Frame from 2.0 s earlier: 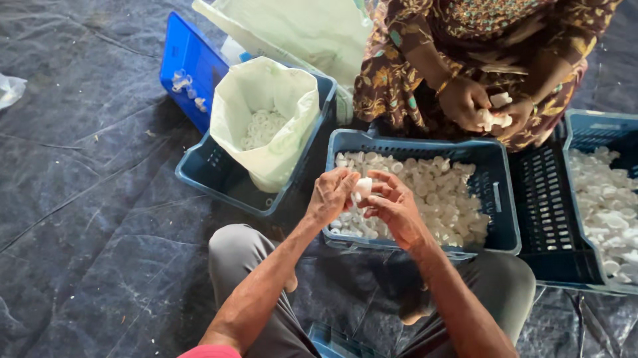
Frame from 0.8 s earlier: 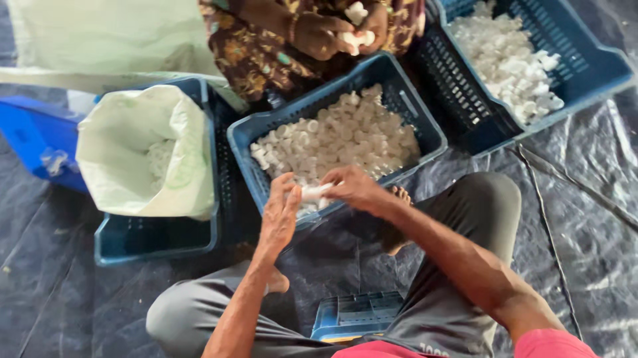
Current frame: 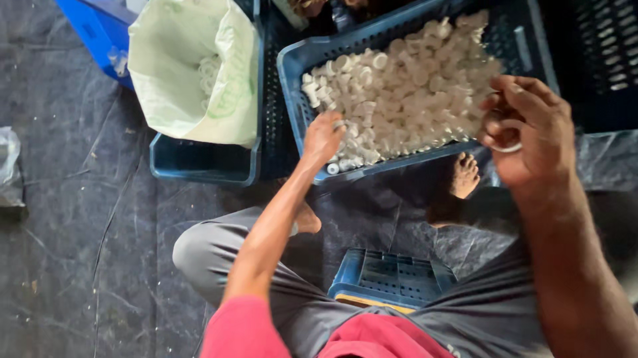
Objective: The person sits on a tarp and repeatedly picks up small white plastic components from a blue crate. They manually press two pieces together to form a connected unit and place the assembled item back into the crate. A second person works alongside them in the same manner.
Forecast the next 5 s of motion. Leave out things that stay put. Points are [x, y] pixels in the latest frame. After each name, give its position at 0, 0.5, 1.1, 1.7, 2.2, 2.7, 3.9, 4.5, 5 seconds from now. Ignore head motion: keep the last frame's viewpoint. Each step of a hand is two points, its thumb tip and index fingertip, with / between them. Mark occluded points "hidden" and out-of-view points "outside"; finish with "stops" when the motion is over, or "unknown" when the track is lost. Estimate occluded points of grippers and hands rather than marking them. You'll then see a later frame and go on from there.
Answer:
bunch of white plastic rings: [504, 139] [497, 144] [442, 143] [395, 142] hidden hidden [481, 103] [515, 114] [458, 123]
left hand: [347, 125]/[341, 114] [379, 111]/[376, 92] [359, 145]/[355, 110] [340, 111]/[343, 126] [343, 118]/[338, 131] [347, 122]/[342, 135] [501, 53]/[530, 24] [368, 143]/[364, 131] [344, 130]/[341, 121]
right hand: [510, 87]/[502, 85] [503, 94]/[495, 96] [375, 120]/[367, 122] [369, 141]/[367, 109] [373, 126]/[368, 117] [372, 124]/[367, 136] [530, 44]/[484, 60] [535, 66]/[528, 69] [440, 69]/[427, 81]

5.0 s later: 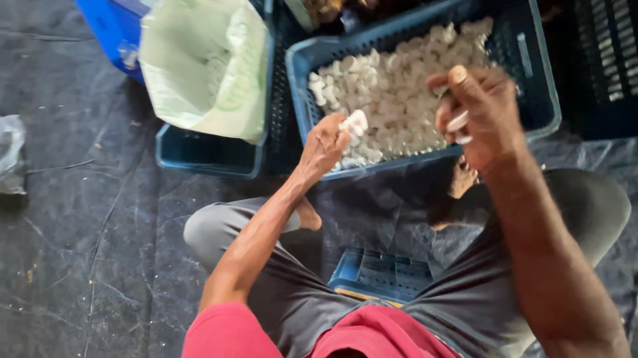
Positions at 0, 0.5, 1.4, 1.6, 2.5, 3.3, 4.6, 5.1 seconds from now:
white plastic tap fitting: [354, 124] [369, 137] [358, 140] [369, 141] [368, 140] [356, 137] hidden hidden
bunch of white plastic rings: [460, 127] [400, 159] [393, 153] [400, 159] [403, 166] hidden [543, 114] [526, 122]
left hand: [348, 131]/[346, 122] [354, 135]/[351, 139] [341, 115]/[349, 134] [346, 118]/[348, 135] [348, 120]/[344, 136] [337, 113]/[345, 133] [371, 146]/[373, 129] [387, 138]/[383, 143]
right hand: [444, 76]/[432, 86] [377, 121]/[370, 139] [368, 139]/[368, 111] [375, 121]/[371, 132] [374, 128]/[368, 141] [372, 140]/[374, 122] [586, 73]/[565, 86] [551, 78]/[535, 91]

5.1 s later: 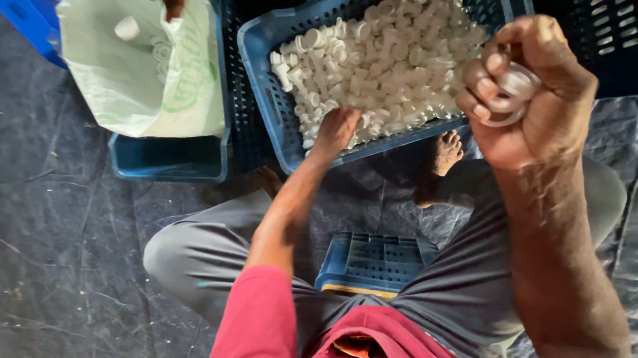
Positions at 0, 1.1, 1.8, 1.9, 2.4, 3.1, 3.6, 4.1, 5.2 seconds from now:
white plastic tap fitting: hidden [312, 105] [322, 120] [326, 123] [325, 130] [327, 132] [328, 126] [331, 109] [332, 122]
bunch of white plastic rings: [508, 94] [363, 134] [360, 143] [358, 143] [361, 151] [359, 152] [363, 154] hidden [400, 89]
left hand: [363, 112]/[360, 117] [316, 129]/[298, 115] [302, 97]/[303, 111] [308, 100]/[306, 115] [314, 109]/[306, 122] [319, 112]/[308, 124] [313, 106]/[310, 118] [318, 105]/[326, 111] [319, 115]/[321, 136]
right hand: [535, 40]/[518, 57] [336, 112]/[335, 89] [331, 113]/[329, 108] [331, 108]/[330, 114] [333, 124]/[322, 111] [333, 116]/[327, 120] [332, 132]/[325, 116] [338, 128]/[336, 98] [422, 48]/[388, 39]

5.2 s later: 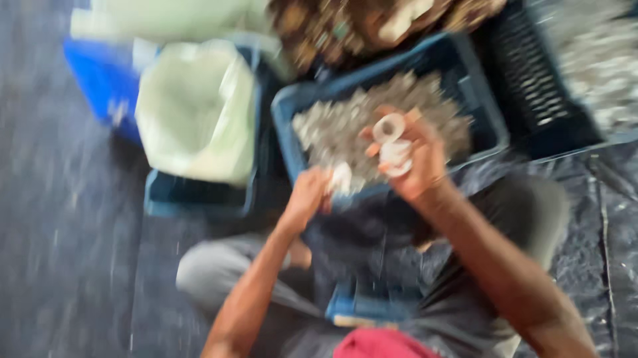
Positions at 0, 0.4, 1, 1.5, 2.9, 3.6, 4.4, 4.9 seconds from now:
white plastic tap fitting: [339, 179] [507, 81] hidden hidden hidden hidden hidden hidden
white plastic tap fitting: hidden hidden hidden hidden [333, 140] [350, 169] [341, 170] [343, 173]
bunch of white plastic rings: [394, 149] [441, 120] [489, 124] [474, 136] hidden hidden hidden hidden
left hand: [328, 173]/[328, 190] [398, 133]/[391, 133] [346, 169]/[344, 162] [367, 172]/[366, 165] [332, 145]/[330, 134] [338, 147]/[334, 158] [326, 147]/[320, 161] [330, 149]/[324, 163]
right hand: [408, 121]/[384, 115] [445, 103]/[430, 79] [543, 90]/[499, 95] [482, 113]/[481, 117] [345, 118]/[350, 129] [351, 175]/[352, 158] [355, 154]/[343, 152] [345, 159]/[336, 165]

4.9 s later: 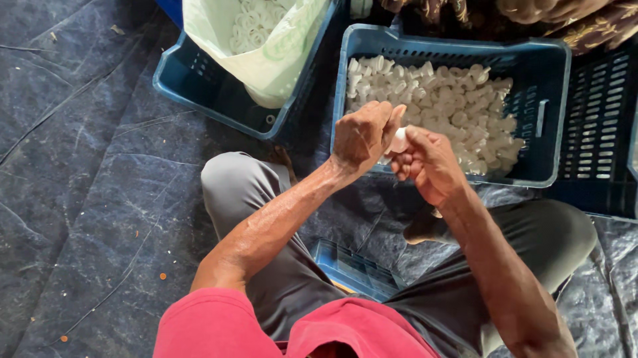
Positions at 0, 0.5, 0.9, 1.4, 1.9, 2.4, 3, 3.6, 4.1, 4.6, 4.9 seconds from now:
white plastic tap fitting: [398, 141] [395, 137] [386, 132] [366, 128] [357, 143] hidden hidden hidden hidden hidden hidden
white plastic tap fitting: hidden hidden hidden hidden hidden [429, 134] [413, 134] [407, 136] stops
left hand: [400, 110]/[383, 122] [395, 108]/[382, 120] [383, 99]/[376, 119] [365, 88]/[369, 78] [365, 84]/[368, 86] [420, 143]/[428, 107] [405, 145]/[400, 136] [400, 147]/[393, 135] stops
right hand: [408, 128]/[389, 129] [418, 136]/[403, 122] [415, 138]/[422, 112] [396, 142]/[392, 131] [367, 122]/[359, 119] [440, 129]/[431, 129] [412, 139]/[411, 130] [421, 139]/[420, 129] [418, 131]/[416, 134] stops

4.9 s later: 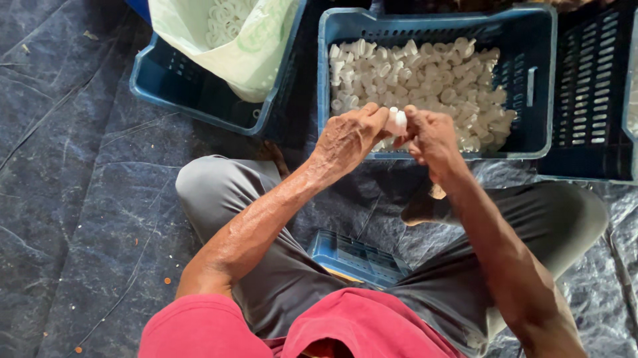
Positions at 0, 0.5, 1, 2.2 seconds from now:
white plastic rings: hidden hidden [488, 119] [517, 140]
left hand: [385, 132]/[378, 121] [380, 134]/[376, 125] [409, 109]/[409, 113] [347, 127]/[356, 113]
right hand: [405, 112]/[400, 115] [396, 122]/[395, 113] [515, 84]/[486, 100] [543, 108]/[525, 122]

